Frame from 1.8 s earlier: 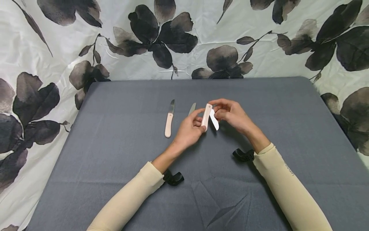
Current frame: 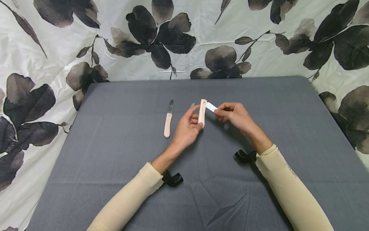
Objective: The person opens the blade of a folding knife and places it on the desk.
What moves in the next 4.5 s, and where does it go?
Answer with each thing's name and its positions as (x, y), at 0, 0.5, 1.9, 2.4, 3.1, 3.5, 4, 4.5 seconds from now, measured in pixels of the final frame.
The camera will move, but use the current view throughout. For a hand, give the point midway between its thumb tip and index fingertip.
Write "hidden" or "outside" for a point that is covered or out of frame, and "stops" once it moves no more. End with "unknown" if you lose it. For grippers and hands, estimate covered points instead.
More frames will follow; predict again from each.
pink folding knife: (204, 110) (205, 109) (210, 113) (211, 114) (213, 115) (214, 118) (214, 120) (213, 124)
left hand: (206, 115) (207, 115) (212, 123) (213, 125) (214, 126) (216, 130) (216, 133) (216, 136)
right hand: (220, 112) (224, 104) (225, 102) (224, 103) (221, 100) (223, 102) (224, 104) (224, 108)

